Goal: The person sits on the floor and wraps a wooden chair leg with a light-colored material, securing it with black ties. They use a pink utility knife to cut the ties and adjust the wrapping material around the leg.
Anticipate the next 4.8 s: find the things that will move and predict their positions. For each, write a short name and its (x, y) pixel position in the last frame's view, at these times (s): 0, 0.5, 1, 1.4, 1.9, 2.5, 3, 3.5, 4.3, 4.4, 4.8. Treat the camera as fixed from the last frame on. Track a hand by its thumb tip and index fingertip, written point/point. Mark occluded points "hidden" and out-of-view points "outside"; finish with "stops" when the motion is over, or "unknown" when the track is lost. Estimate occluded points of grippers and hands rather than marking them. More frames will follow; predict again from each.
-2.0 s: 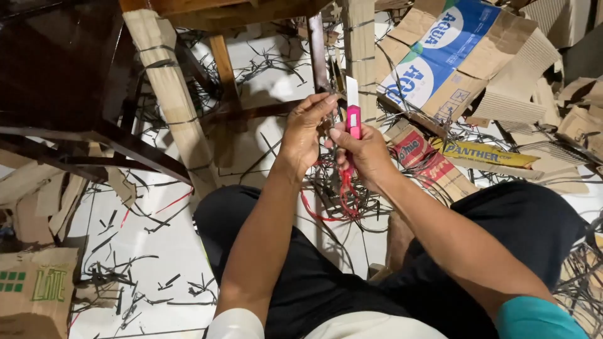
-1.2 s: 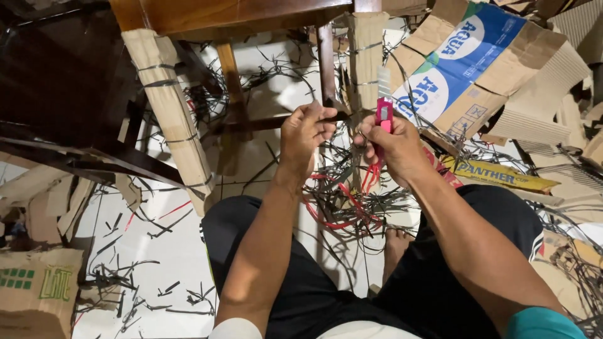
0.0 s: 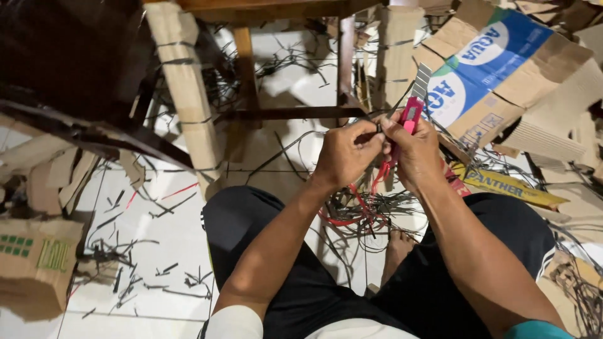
pink utility knife with red cord: (413, 111) (373, 114) (420, 82) (407, 55) (256, 110) (233, 96) (237, 75) (248, 80) (244, 79) (248, 81) (263, 73)
black tie strip: (379, 129) (339, 140) (330, 149) (295, 169) (237, 161) (203, 116) (207, 108) (214, 100) (208, 82) (213, 85) (216, 82)
left hand: (385, 138)/(385, 136) (334, 153)/(336, 156) (291, 176)/(287, 188) (255, 199)/(247, 216) (226, 177)/(236, 134) (191, 107)/(197, 114) (172, 96)/(182, 107) (176, 87)/(188, 94) (191, 74)/(201, 81) (195, 75)/(205, 82) (177, 74)/(189, 78)
right hand: (383, 120)/(390, 124) (345, 131)/(354, 133) (388, 89)/(386, 95) (361, 72)/(368, 73) (237, 137)/(245, 135) (215, 117)/(219, 118) (222, 90)/(228, 96) (233, 96)/(238, 102) (223, 91)/(228, 76) (226, 93)/(231, 83) (247, 85)/(244, 81)

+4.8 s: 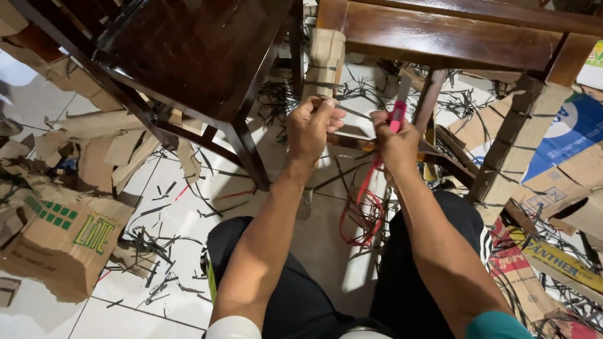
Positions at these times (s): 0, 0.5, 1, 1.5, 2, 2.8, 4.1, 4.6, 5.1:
pink utility knife with red cord: (399, 114) (392, 118) (391, 117) (347, 119) (342, 116) (381, 108) (397, 158) (389, 207) (398, 121)
black tie strip: (355, 113) (349, 126) (339, 126) (315, 138) (311, 139) (341, 112) (353, 137) (343, 181) (330, 114)
left hand: (331, 100)/(335, 105) (318, 102)/(320, 106) (319, 104)/(317, 100) (283, 121)/(292, 131) (308, 112)/(312, 123) (275, 85)/(282, 103) (318, 120)/(324, 121) (309, 106)/(316, 118) (321, 108)/(324, 132)
right hand: (377, 121)/(374, 116) (378, 117)/(378, 107) (367, 121)/(366, 122) (331, 126)/(330, 127) (326, 125)/(326, 130) (358, 112)/(358, 123) (373, 176)/(375, 178) (392, 248)/(393, 242) (373, 130)/(370, 118)

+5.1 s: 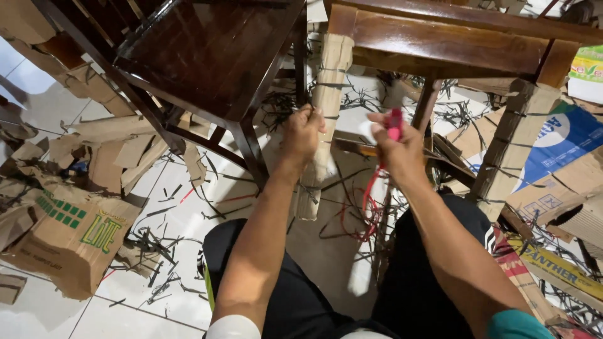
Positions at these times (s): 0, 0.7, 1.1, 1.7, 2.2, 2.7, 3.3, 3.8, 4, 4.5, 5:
pink utility knife with red cord: (395, 122) (376, 98) (369, 112) (354, 122) (350, 123) (348, 110) (370, 110) (363, 111) (372, 108) stops
black tie strip: (332, 117) (322, 114) (323, 120) (322, 118) (323, 118) (324, 114) (324, 118) (319, 118) (327, 115) (330, 115) (324, 115)
left hand: (324, 112)/(326, 134) (332, 131)/(328, 133) (330, 137)/(333, 135) (327, 126)/(329, 125) (329, 121)/(329, 122) (325, 126)/(326, 124) (306, 116)/(305, 121) (303, 116)/(299, 125) (308, 113)/(312, 119) (322, 116)/(322, 106) (316, 115)/(315, 105)
right hand: (372, 131)/(369, 121) (355, 105)/(358, 109) (347, 123)/(350, 124) (333, 132)/(334, 134) (333, 135)/(331, 133) (331, 115)/(331, 117) (349, 118)/(349, 119) (341, 118)/(342, 121) (351, 115)/(352, 118) stops

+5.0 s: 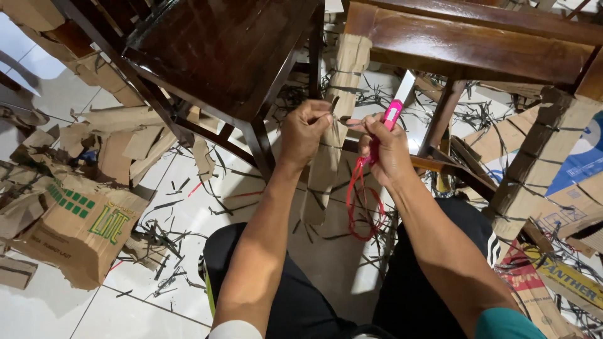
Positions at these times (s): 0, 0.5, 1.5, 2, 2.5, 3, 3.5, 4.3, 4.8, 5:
pink utility knife with red cord: (392, 114) (391, 117) (405, 122) (357, 120) (376, 119) (372, 115) (361, 112) (357, 121) (352, 115) (346, 110)
left hand: (331, 116)/(330, 106) (343, 114)/(341, 115) (332, 108)/(332, 111) (333, 112)/(335, 116) (320, 104)/(323, 113) (339, 114)/(344, 107) (335, 115)/(336, 115) (328, 111)/(328, 104) (329, 119)/(329, 112) (327, 116)/(331, 114)
right hand: (367, 119)/(370, 123) (372, 118)/(371, 124) (384, 127)/(391, 117) (342, 120)/(345, 135) (354, 125)/(354, 130) (348, 118)/(350, 125) (341, 116)/(341, 117) (338, 127)/(338, 131) (334, 123)/(332, 107) (328, 120)/(326, 107)

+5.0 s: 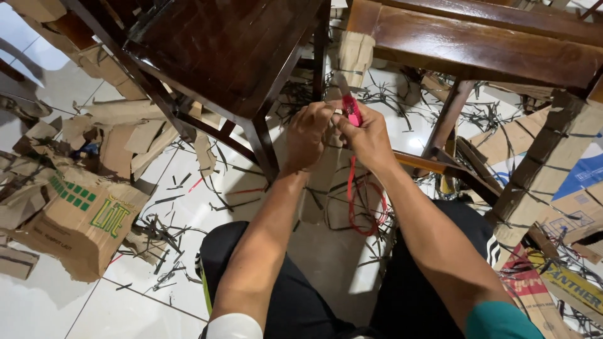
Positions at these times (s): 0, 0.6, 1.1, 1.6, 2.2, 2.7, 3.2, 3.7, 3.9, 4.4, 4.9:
pink utility knife with red cord: (351, 107) (348, 107) (361, 106) (351, 107) (362, 106) (376, 119) (406, 140) (412, 151) (406, 151) (348, 148) (329, 129)
left hand: (330, 114)/(334, 112) (333, 114)/(331, 116) (329, 113)/(329, 108) (329, 114)/(330, 109) (318, 107)/(320, 109) (299, 120)/(306, 116) (330, 123)/(314, 116) (350, 91)/(344, 88) (326, 89)/(324, 93) (311, 101)/(306, 88) (310, 108)/(307, 107)
right hand: (331, 118)/(330, 104) (340, 117)/(343, 119) (348, 114)/(346, 116) (334, 112)/(336, 106) (349, 115)/(349, 121) (359, 130)/(359, 134) (388, 151)/(388, 150) (395, 164)/(391, 159) (394, 157)/(392, 161) (345, 158)/(343, 166) (329, 135)/(322, 139)

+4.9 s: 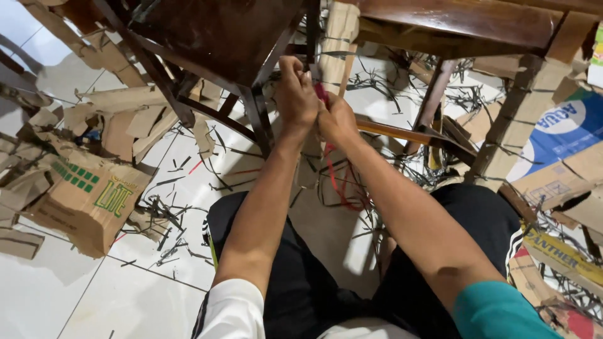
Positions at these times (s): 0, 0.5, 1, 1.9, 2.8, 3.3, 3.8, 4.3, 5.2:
pink utility knife with red cord: (320, 94) (346, 113) (336, 106) (345, 111) outside outside (514, 229) (505, 234) (537, 201)
black tie strip: (318, 80) (321, 83) (321, 81) (335, 77) stops
wooden chair with cardboard-wrapped legs: (449, 30) (449, 30) (449, 30) (449, 30) (449, 30) (449, 30) (476, 32) (486, 24) (473, 21)
left hand: (303, 74)/(299, 72) (302, 82)/(299, 71) (306, 80)/(302, 75) (292, 74)/(299, 91) (445, 112)/(451, 111) (516, 155)/(500, 144) (533, 155)/(490, 145) (533, 174)/(491, 167) (393, 69)/(380, 45)
right hand: (320, 99)/(314, 105) (340, 119)/(335, 127) (328, 113)/(327, 123) (335, 117)/(331, 131) outside/(575, 184) outside (499, 228)/(494, 236) (495, 238)/(501, 245) (519, 122)/(524, 134)

